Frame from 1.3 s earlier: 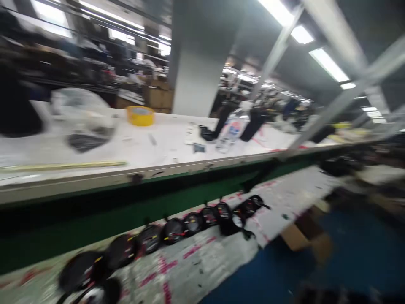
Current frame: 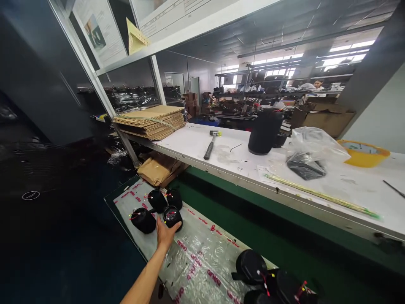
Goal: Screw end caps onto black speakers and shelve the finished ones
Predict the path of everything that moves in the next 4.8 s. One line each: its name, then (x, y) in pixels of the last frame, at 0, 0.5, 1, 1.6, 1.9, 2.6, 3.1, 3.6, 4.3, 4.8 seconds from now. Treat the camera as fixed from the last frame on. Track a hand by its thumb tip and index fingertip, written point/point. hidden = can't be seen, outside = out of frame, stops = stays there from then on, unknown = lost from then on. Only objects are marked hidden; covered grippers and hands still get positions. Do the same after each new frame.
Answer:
black cylindrical speaker: (172, 218) (185, 255) outside hidden hidden outside outside outside outside outside
left hand: (171, 216)/(164, 212) (177, 237)/(185, 235) outside/(243, 297) outside outside outside outside outside outside outside

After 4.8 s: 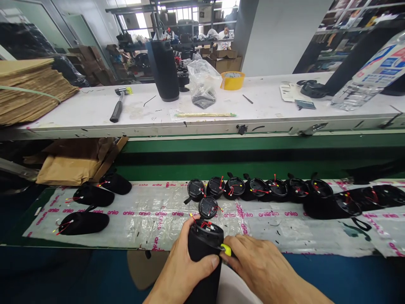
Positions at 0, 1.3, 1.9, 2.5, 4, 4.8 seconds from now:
yellow and black utility knife: (227, 250) (229, 239) (247, 232) (225, 253) (227, 265) (218, 251)
black cylindrical speaker: (204, 260) (204, 254) (210, 255) (200, 257) (187, 257) (194, 260)
left hand: (215, 255)/(200, 218) (206, 240)/(196, 214) (211, 251)/(207, 216) (202, 243)/(197, 219) (185, 230)/(183, 221) (199, 247)/(191, 216)
right hand: (228, 251)/(226, 251) (221, 239)/(221, 219) (234, 234)/(231, 229) (228, 253)/(222, 253) (220, 261)/(216, 248) (215, 249)/(218, 249)

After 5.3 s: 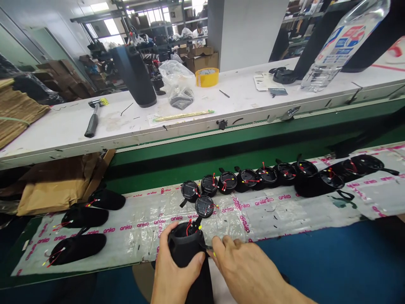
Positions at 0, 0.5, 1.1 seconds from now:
right hand: (223, 254)/(216, 255) (213, 252)/(209, 252) (208, 250)/(207, 252)

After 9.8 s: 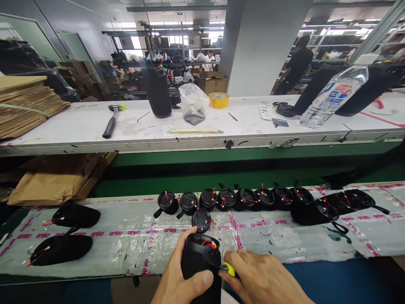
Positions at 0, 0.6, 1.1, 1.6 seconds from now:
yellow and black utility knife: (229, 269) (227, 273) (220, 270) (227, 267)
left hand: (210, 272)/(198, 229) (211, 276)/(196, 234) (212, 273)/(193, 235) (194, 259)/(199, 232)
right hand: (226, 267)/(230, 270) (222, 277)/(231, 275) (221, 277)/(226, 280) (224, 274)/(225, 265)

